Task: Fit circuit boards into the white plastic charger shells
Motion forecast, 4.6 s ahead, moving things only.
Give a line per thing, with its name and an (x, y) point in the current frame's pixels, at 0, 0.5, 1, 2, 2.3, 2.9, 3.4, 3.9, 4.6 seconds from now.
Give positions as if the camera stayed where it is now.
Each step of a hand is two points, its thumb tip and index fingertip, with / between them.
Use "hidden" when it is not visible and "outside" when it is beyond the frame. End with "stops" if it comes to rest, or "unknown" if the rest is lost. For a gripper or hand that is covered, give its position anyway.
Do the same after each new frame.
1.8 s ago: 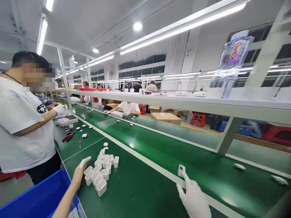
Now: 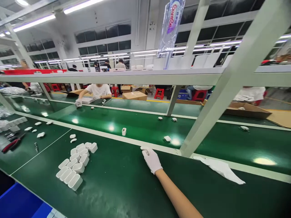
circuit board with white plug cap: (167, 139) (167, 139) (151, 136) (144, 177) (139, 180) (137, 182) (130, 185) (129, 185) (131, 183)
white plastic charger shell: hidden hidden hidden (128, 183) (133, 183) (135, 189) (136, 192) stops
right hand: (143, 148)/(143, 147) (146, 146)/(147, 145) (151, 134)/(153, 133) (152, 187)/(148, 175) (143, 192)/(145, 178) (144, 194)/(144, 181) (141, 197)/(134, 186) (140, 196)/(133, 183) (139, 195)/(134, 183)

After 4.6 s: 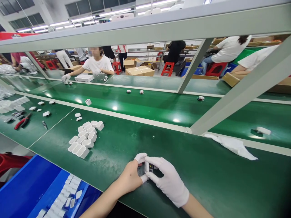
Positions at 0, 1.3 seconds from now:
left hand: (147, 176)/(148, 155) (153, 190)/(147, 165)
right hand: (150, 170)/(145, 160) (149, 183)/(146, 183)

